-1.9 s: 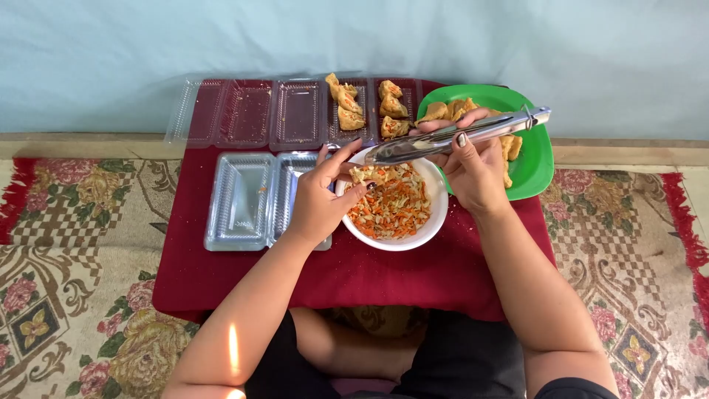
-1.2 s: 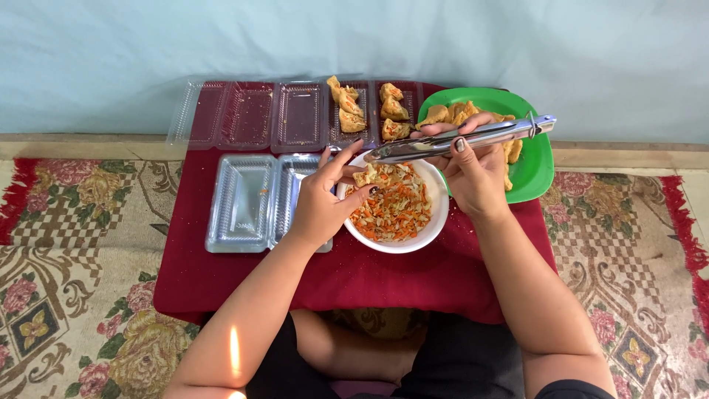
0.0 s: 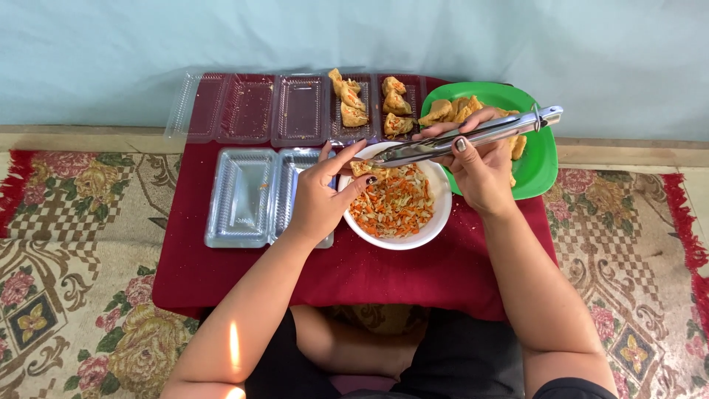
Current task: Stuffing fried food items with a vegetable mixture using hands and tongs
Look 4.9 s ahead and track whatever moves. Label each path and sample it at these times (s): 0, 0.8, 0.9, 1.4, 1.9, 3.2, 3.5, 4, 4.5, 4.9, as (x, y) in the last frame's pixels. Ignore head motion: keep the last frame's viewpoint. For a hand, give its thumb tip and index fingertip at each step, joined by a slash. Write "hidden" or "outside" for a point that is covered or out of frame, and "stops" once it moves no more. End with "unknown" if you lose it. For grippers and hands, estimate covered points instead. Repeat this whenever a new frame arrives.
metal tongs: (465, 136) (457, 138) (455, 140) (456, 137) (461, 134) (458, 135) (467, 132) (490, 116) (479, 119) (430, 138)
fried tofu piece: (363, 170) (369, 175) (367, 175) (368, 173) (369, 171) (370, 170) (369, 169) (367, 164) (365, 154) (362, 151)
left hand: (371, 178)/(365, 138) (372, 179)/(365, 136) (372, 180)/(365, 137) (373, 180)/(364, 137) (372, 181)/(365, 138) (373, 178)/(366, 137) (372, 177)/(365, 136) (368, 173)/(361, 133) (364, 167)/(361, 143) (360, 165)/(358, 142)
right hand: (462, 135)/(470, 126) (457, 136)/(460, 127) (449, 140)/(455, 130) (458, 137)/(461, 127) (464, 132)/(468, 124) (460, 134)/(464, 124) (467, 131)/(471, 121) (499, 111)/(502, 103) (465, 120)/(472, 103) (413, 165)/(416, 143)

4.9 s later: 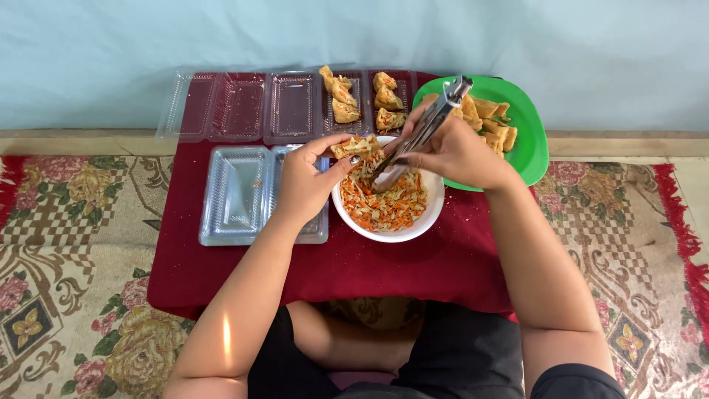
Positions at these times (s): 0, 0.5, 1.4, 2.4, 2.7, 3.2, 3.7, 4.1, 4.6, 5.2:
metal tongs: (421, 133) (471, 107) (445, 126) (454, 120) (456, 121) (463, 116) (441, 125) (452, 119) stops
fried tofu piece: (354, 149) (363, 155) (367, 175) (367, 172) (366, 171) (365, 174) (366, 175) (366, 173) stops
left hand: (353, 162)/(350, 139) (361, 174)/(357, 134) (371, 183)/(365, 129) (367, 183)/(364, 129) (368, 183)/(364, 128) (368, 186)/(368, 143) (368, 184)/(368, 140) (368, 184)/(367, 155) stops
right hand: (405, 160)/(407, 138) (453, 117)/(468, 100) (439, 128)/(448, 115) (450, 117)/(461, 109) (449, 121)/(460, 110) (462, 113)/(469, 106) (440, 123)/(447, 114) (457, 113)/(461, 105) (451, 116)/(456, 107) (448, 117)/(455, 108)

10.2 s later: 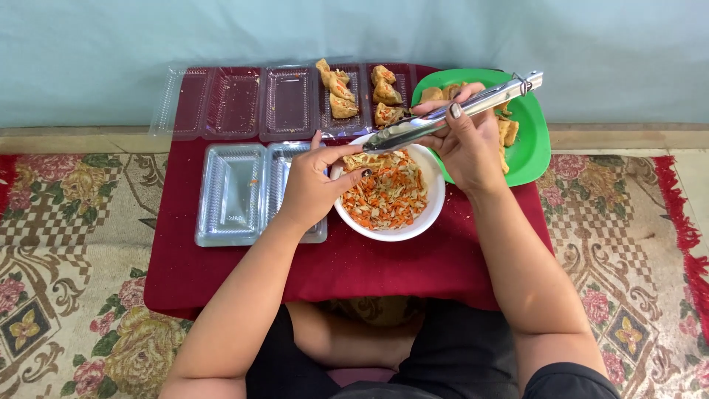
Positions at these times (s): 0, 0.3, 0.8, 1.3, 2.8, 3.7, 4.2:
metal tongs: (453, 112) (449, 115) (452, 116) (451, 116) (443, 126) (472, 107) (455, 116)
right hand: (459, 106)/(464, 98) (452, 112)/(460, 103) (452, 113)/(462, 103) (451, 115)/(460, 105) (418, 139)/(430, 125) (469, 103)/(481, 95) (452, 114)/(464, 102)

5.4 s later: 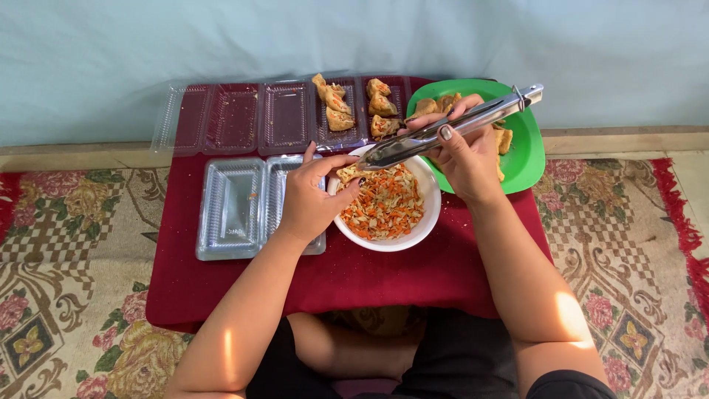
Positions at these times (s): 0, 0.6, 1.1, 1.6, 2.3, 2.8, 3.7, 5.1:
metal tongs: (451, 127) (455, 129) (450, 128) (450, 124) (438, 128) (432, 132) (438, 127) (449, 116)
right hand: (448, 126)/(459, 114) (440, 130)/(457, 118) (439, 132)/(454, 118) (459, 117)/(462, 106) (445, 122)/(450, 115) (434, 127)/(440, 119) (443, 120)/(448, 114) (448, 114)/(454, 107)

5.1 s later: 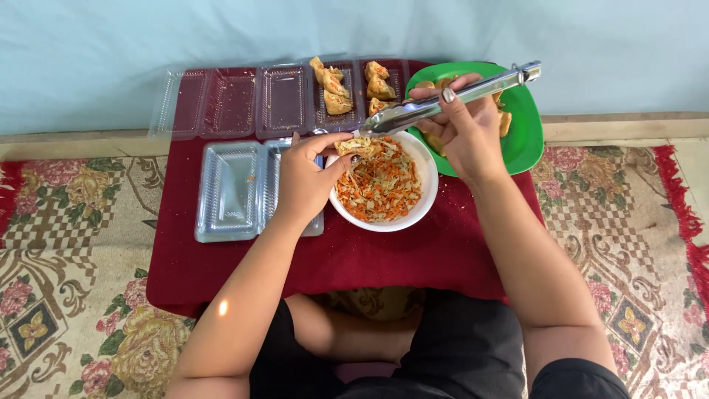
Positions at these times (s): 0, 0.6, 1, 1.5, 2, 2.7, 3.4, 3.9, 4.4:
metal tongs: (451, 99) (458, 105) (454, 111) (447, 116) (440, 115) (443, 115) (442, 116) (449, 110) (444, 115)
right hand: (450, 96)/(457, 89) (459, 100)/(468, 94) (454, 106)/(462, 98) (446, 111)/(455, 103) (445, 110)/(451, 103) (443, 112)/(451, 104) (441, 115)/(448, 106) (450, 109)/(458, 99) (441, 115)/(450, 104)

